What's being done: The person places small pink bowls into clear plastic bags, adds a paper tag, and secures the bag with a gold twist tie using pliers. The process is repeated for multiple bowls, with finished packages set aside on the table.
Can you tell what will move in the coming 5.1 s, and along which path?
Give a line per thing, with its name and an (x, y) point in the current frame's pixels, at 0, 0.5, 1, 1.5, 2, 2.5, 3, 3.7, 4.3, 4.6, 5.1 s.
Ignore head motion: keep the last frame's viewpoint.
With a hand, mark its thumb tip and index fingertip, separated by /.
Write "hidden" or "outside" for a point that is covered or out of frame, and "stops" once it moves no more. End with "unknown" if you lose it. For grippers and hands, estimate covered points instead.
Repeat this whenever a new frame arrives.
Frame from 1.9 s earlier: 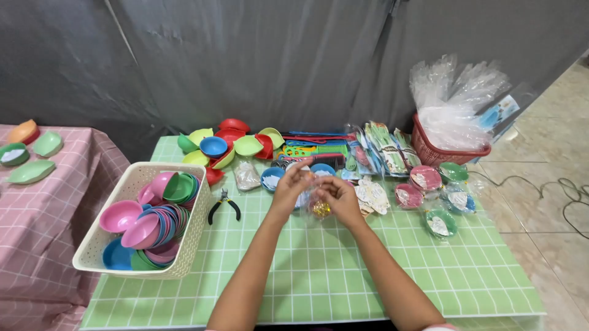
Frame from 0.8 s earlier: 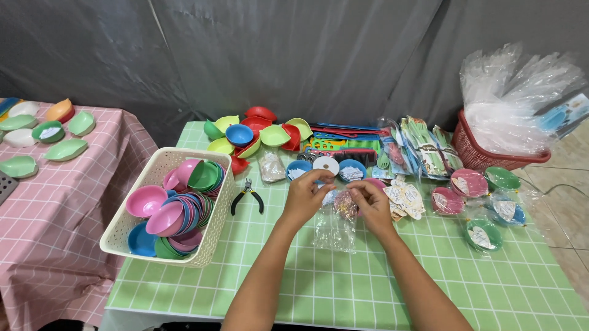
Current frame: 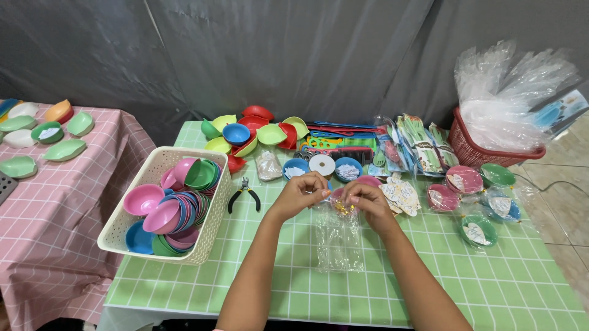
clear plastic bag: (339, 234) (345, 225) (350, 216) (349, 217) (343, 222) (330, 225) (344, 231) (347, 231) (346, 230) (352, 231) (333, 221)
small pink bowl: (184, 169) (184, 169) (183, 163) (211, 138) (337, 166) (347, 179) (356, 184) (356, 185) (364, 180) (359, 182) (348, 182)
left hand: (330, 193)/(320, 199) (284, 167)/(277, 158) (196, 166)/(189, 156) (221, 151)/(219, 131) (320, 164)/(321, 153) (338, 182)/(334, 164) (343, 205)/(335, 190) (340, 205)/(340, 191) (338, 204)/(341, 199) (343, 206)/(348, 203) (334, 187)/(326, 175)
right hand: (349, 199)/(346, 202) (360, 186)/(359, 188) (370, 177)/(369, 179) (366, 180)/(365, 180) (353, 191)/(350, 189) (356, 182)/(348, 175) (368, 180)/(358, 174) (367, 176)/(354, 182) (378, 176)/(365, 177) (371, 178)/(365, 175) (360, 184)/(356, 175)

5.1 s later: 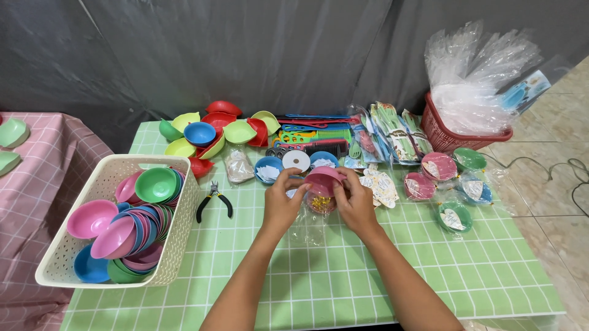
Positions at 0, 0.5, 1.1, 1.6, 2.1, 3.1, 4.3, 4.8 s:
clear plastic bag: (310, 223) (310, 226) (306, 229) (321, 237) (321, 235) (309, 227) (320, 226) (317, 223)
small pink bowl: (323, 182) (325, 184) (328, 180) (331, 182) (328, 187) (323, 187) (325, 196) (319, 197)
left hand: (309, 187)/(300, 174) (313, 188)/(309, 176) (314, 187)/(304, 188) (320, 200)/(315, 194) (312, 193)/(305, 193) (311, 186)/(310, 172) (314, 187)/(316, 177) (310, 184)/(310, 180)
right hand: (335, 182)/(332, 172) (340, 178)/(331, 168) (322, 197)/(334, 155) (326, 194)/(335, 159) (327, 195)/(330, 165) (323, 193)/(323, 167) (337, 178)/(323, 169) (331, 184)/(321, 177)

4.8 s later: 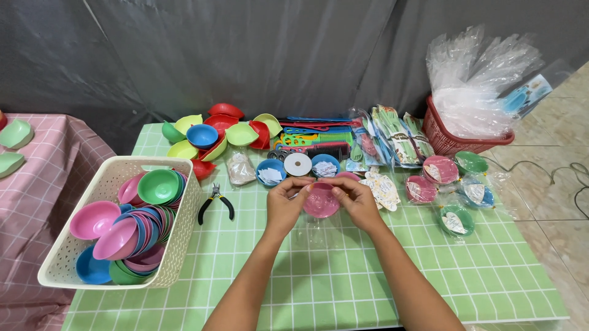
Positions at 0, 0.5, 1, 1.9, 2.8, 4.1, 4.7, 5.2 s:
clear plastic bag: (318, 225) (318, 220) (329, 223) (337, 223) (331, 232) (328, 232) (328, 228) (329, 238)
small pink bowl: (320, 200) (325, 193) (328, 197) (330, 197) (338, 210) (334, 211) (332, 206) (330, 215)
heart-shaped paper tag: hidden hidden hidden (376, 185) (350, 186) (339, 199) (333, 202) (329, 210)
left hand: (311, 186)/(312, 182) (312, 184)/(315, 173) (315, 186)/(325, 174) (315, 190)/(315, 182) (330, 201)/(330, 192) (330, 201)/(329, 188) (325, 196)/(323, 183) (318, 188)/(318, 189)
right hand: (332, 187)/(322, 179) (337, 179)/(330, 173) (336, 177)/(335, 175) (371, 197)/(372, 177) (354, 177)/(354, 166) (333, 187)/(333, 184) (334, 188)/(333, 178) (332, 188)/(335, 190)

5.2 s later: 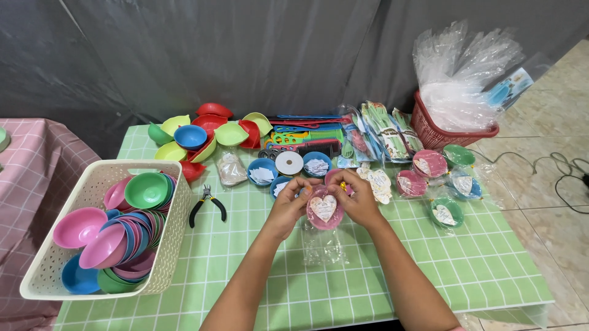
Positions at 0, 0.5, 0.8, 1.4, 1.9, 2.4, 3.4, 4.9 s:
clear plastic bag: (323, 234) (310, 231) (309, 229) (322, 188) (321, 187) (317, 185) (308, 268) (309, 257)
small pink bowl: (324, 211) (313, 225) (309, 229) (314, 190) (314, 189) (307, 186) (308, 277) (309, 268)
heart-shaped paper tag: (323, 207) (313, 218) (308, 222) (316, 188) (317, 186) (311, 184) (305, 271) (309, 264)
left hand: (311, 185)/(311, 186) (306, 183)/(305, 185) (307, 183)/(308, 182) (325, 209)/(305, 172) (325, 211)/(306, 169) (321, 207)/(305, 168) (299, 242)/(287, 229) (277, 205)/(281, 202)
right hand: (325, 185)/(328, 187) (312, 201)/(316, 189) (312, 201)/(318, 199) (328, 185)/(337, 178) (333, 179)/(336, 178) (334, 178)/(336, 178) (293, 226)/(289, 224) (286, 173)/(288, 147)

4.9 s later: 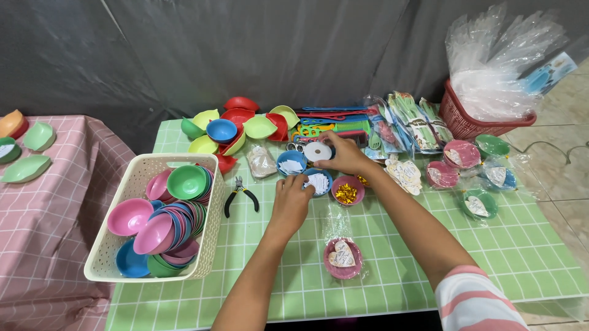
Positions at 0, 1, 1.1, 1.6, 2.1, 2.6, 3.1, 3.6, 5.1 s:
spool of gold twist tie: (318, 153) (358, 136) (371, 138) (385, 157) (323, 189) (293, 203) (295, 204) (295, 204) (301, 194)
black-handled pliers: (240, 195) (240, 195) (240, 195) (240, 195) (240, 195) (243, 196) (243, 202) (260, 199) (367, 177)
blue bowl of paper slips: (317, 182) (321, 175) (322, 171) (321, 161) stops
left hand: (307, 197)/(310, 194) (313, 187)/(316, 176) (313, 184)/(315, 177) (317, 176)/(317, 169) (261, 188)/(253, 177) (268, 201)/(242, 186) (251, 209)/(240, 184) (255, 202)/(251, 180) (310, 201)/(311, 194)
right hand: (316, 165)/(318, 140) (375, 121)/(357, 119) (392, 122)/(371, 123) (415, 135)/(382, 138) (321, 206)/(317, 166) (296, 227)/(286, 179) (335, 197)/(331, 177) (350, 190)/(343, 183) (346, 188)/(343, 173)

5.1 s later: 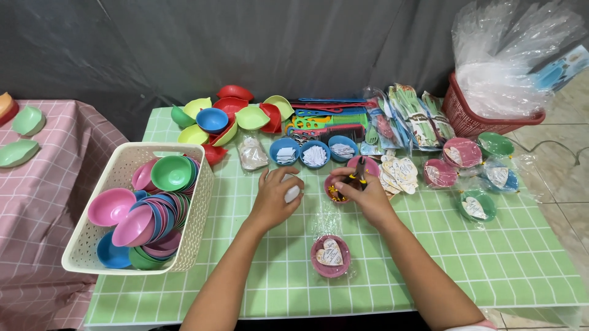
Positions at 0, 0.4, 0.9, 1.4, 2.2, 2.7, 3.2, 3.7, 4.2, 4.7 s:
spool of gold twist tie: (290, 190) (289, 191) (280, 191) (264, 189) hidden hidden hidden hidden hidden hidden
black-handled pliers: (356, 177) (311, 179) (326, 178) (329, 176) (348, 167) (353, 170) (343, 178) (321, 182) (306, 182) (306, 182)
gold twist tie: hidden hidden (311, 182) (312, 184) (303, 177) (301, 174) (302, 172) (304, 172) (304, 177) (304, 179)
left hand: (301, 197)/(301, 190) (300, 196)/(301, 191) (290, 199)/(286, 182) (301, 191)/(308, 188) (295, 184)/(302, 178) (295, 184)/(301, 175) (295, 183)/(300, 174) (296, 183)/(300, 175) stops
right hand: (337, 186)/(335, 169) (309, 187)/(306, 180) (335, 183)/(325, 178) (323, 177)/(320, 172) (344, 163)/(335, 165) (366, 153)/(354, 154) (354, 163)/(339, 165) (319, 186)/(322, 182) (309, 184)/(314, 183) (308, 185)/(318, 188)

